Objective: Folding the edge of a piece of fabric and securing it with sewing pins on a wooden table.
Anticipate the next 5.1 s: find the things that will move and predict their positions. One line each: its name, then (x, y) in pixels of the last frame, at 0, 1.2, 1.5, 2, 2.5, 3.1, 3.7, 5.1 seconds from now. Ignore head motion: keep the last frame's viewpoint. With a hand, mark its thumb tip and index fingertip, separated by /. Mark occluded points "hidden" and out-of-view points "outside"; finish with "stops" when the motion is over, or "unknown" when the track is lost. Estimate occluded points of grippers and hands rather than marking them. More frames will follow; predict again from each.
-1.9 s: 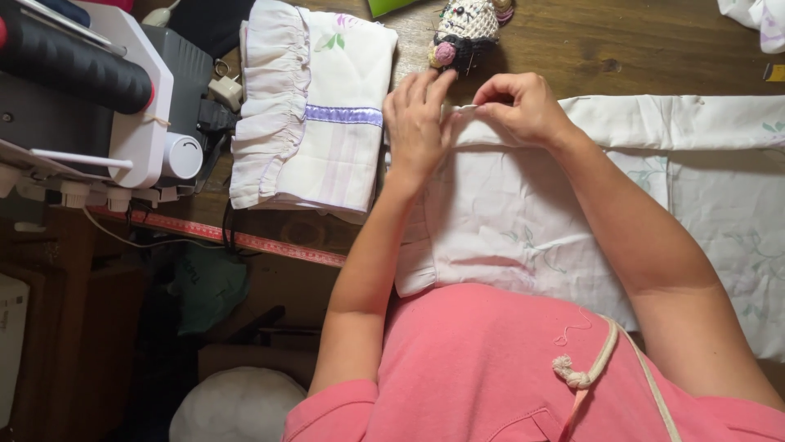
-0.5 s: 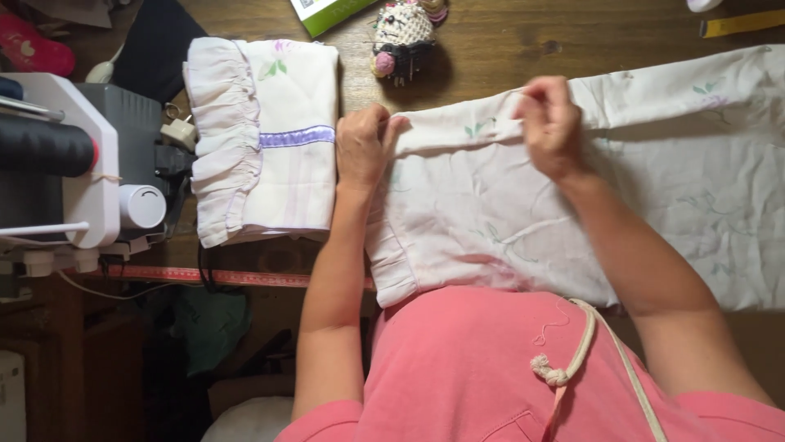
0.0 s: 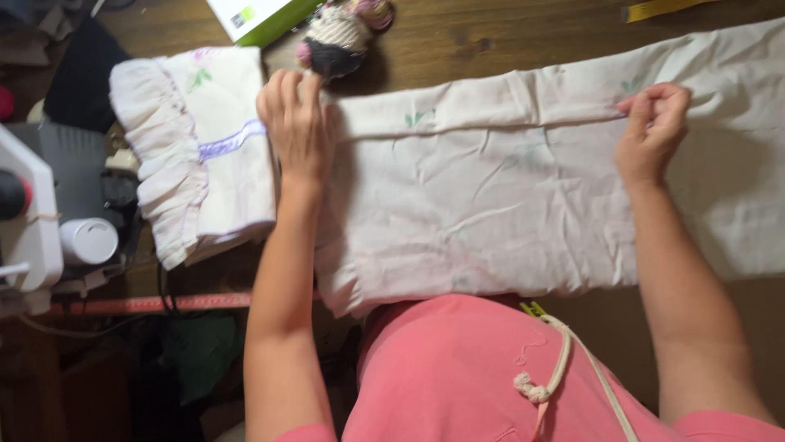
white floral fabric: (558, 178) (534, 210) (535, 199) (554, 201) (547, 199) (555, 201) (546, 198) (552, 194)
left hand: (345, 104)/(318, 86) (506, 160)/(493, 106) (504, 152)/(496, 107) (492, 138)/(498, 112) (476, 133)/(484, 101) (517, 149)/(518, 114) (597, 176)/(589, 120) (488, 147)/(500, 142)
right hand: (646, 93)/(650, 95) (768, 131)/outside (781, 136)/outside outside outside outside (763, 114)/outside (588, 111)/(594, 98)

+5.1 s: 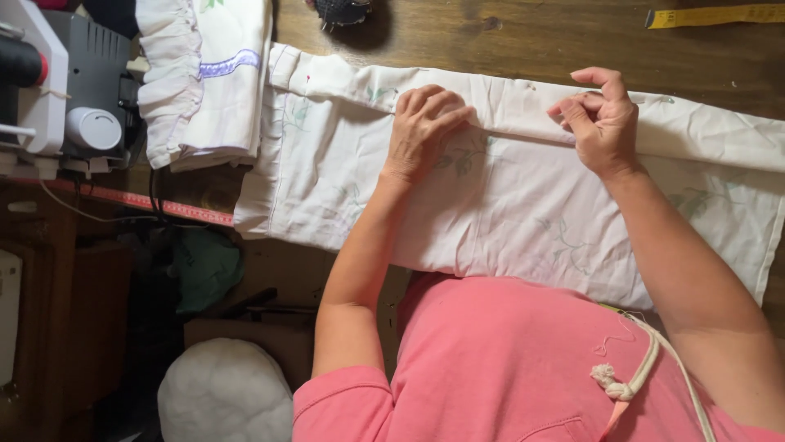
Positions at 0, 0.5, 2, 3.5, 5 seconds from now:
left hand: (457, 116)/(468, 112) (468, 124)/(475, 115) (492, 168)/(503, 124) (481, 136)/(468, 87) (477, 130)/(443, 82)
right hand: (563, 98)/(574, 86) (499, 110)/(504, 110) (500, 92)/(508, 94) (498, 95)/(507, 92) (408, 46)/(413, 43)

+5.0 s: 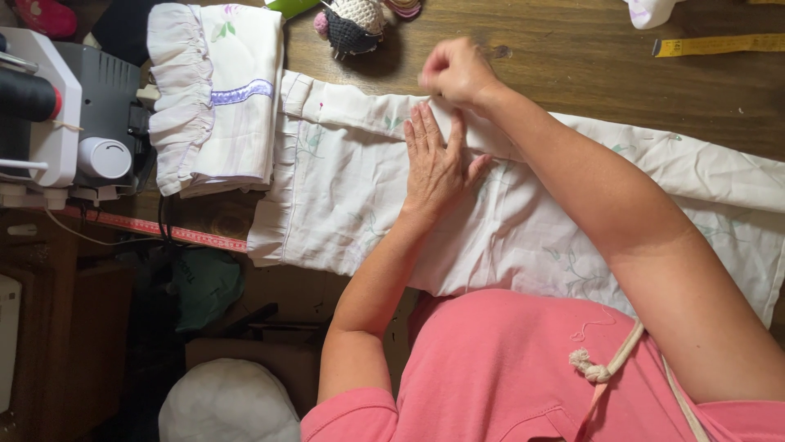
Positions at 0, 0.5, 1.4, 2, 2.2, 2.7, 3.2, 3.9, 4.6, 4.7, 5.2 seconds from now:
white floral fabric: (515, 203) (536, 211) (533, 214) (533, 213) (536, 211) (536, 215) (540, 213) (539, 217) (540, 215) (542, 215) (549, 212)
left hand: (490, 158)/(456, 112) (539, 187)/(540, 130) (613, 150)/(608, 148) (618, 132)/(603, 129) (632, 142)/(621, 138) (633, 150)/(610, 146) (637, 154)/(633, 136) (635, 161)/(654, 157) (673, 164)/(664, 156) (673, 164)/(664, 157) (644, 158)/(663, 151)
right hand: (423, 79)/(428, 76) (649, 168)/(646, 159) (773, 204)/outside outside outside (772, 224)/outside outside outside outside/(784, 255) outside/(771, 248) outside

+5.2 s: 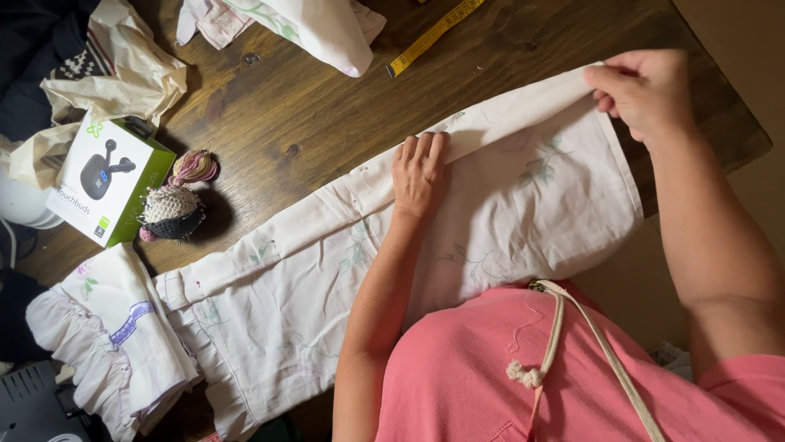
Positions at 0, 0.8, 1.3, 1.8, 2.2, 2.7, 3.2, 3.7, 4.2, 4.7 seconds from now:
left hand: (438, 156)/(442, 144) (492, 104)/(494, 100) (489, 153)/(480, 127) (470, 153)/(478, 148) (399, 190)/(405, 184) (405, 196)/(413, 184) (464, 242)/(420, 189) (466, 244)/(424, 190) (465, 241)/(424, 187) (464, 237)/(427, 188)
right hand: (586, 78)/(590, 81) (583, 120)/(585, 106) (555, 116)/(552, 117) (585, 82)/(581, 99) (577, 101)/(582, 92) (590, 87)/(596, 75) (576, 100)/(557, 88) (427, 158)/(442, 161) (412, 164)/(427, 162) (405, 163)/(418, 158)

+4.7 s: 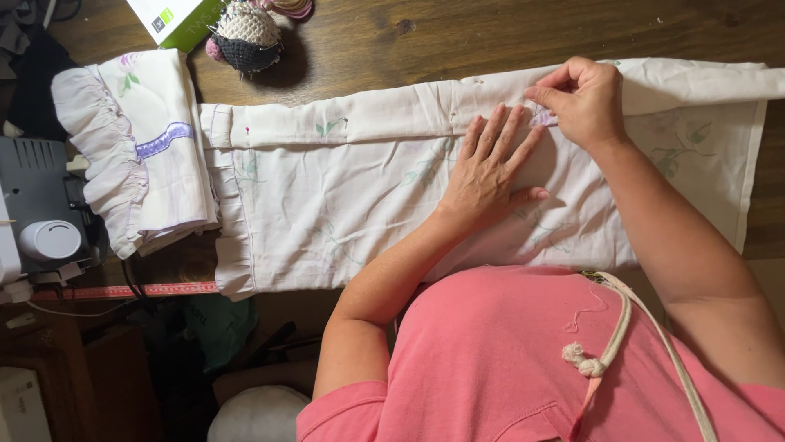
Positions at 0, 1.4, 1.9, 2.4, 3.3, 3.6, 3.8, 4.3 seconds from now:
white floral fabric: (485, 178) (479, 175) (481, 177) (480, 173) (477, 182) (474, 182) (476, 185) (460, 181)
left hand: (552, 195)/(540, 126) (536, 164)/(524, 131) (523, 118)/(522, 117) (524, 116)/(520, 114) (511, 165)/(483, 104) (495, 167)/(475, 107) (488, 169)/(469, 105) (458, 169)/(434, 102)
right hand: (524, 89)/(541, 89) (521, 96)/(536, 90) (521, 93)/(537, 90) (518, 98)/(531, 98) (473, 88)/(477, 85) (530, 63)/(533, 63) (493, 147)/(505, 146) (641, 119)/(647, 118)

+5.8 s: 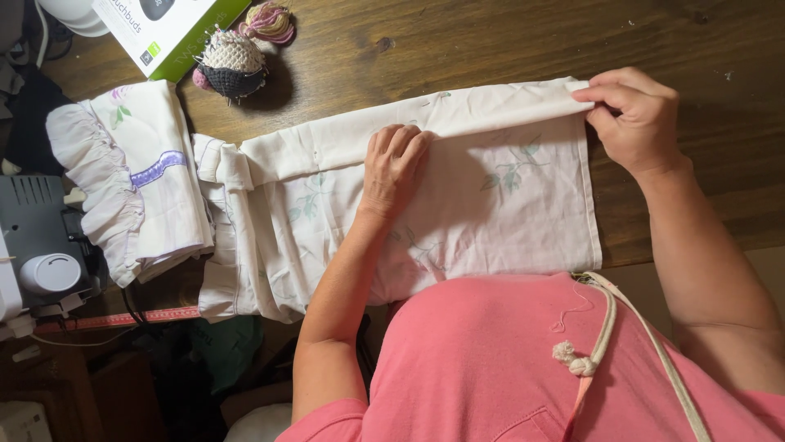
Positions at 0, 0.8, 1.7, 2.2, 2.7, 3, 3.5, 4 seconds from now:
white floral fabric: (405, 203) (408, 196) (413, 191) (408, 191) (404, 186) stops
left hand: (425, 140)/(429, 137) (567, 195)/(568, 120) (570, 190)/(572, 118) (567, 188)/(574, 119) (560, 189)/(554, 117) (559, 185)/(556, 115) (560, 182)/(563, 112) (553, 183)/(552, 117)
right hand: (596, 99)/(577, 95) (593, 83)/(593, 75) (645, 53)/(647, 57) (612, 74)/(606, 85) (575, 132)/(576, 157) (564, 123)/(572, 150) (562, 118)/(565, 129) (561, 122)/(564, 120)

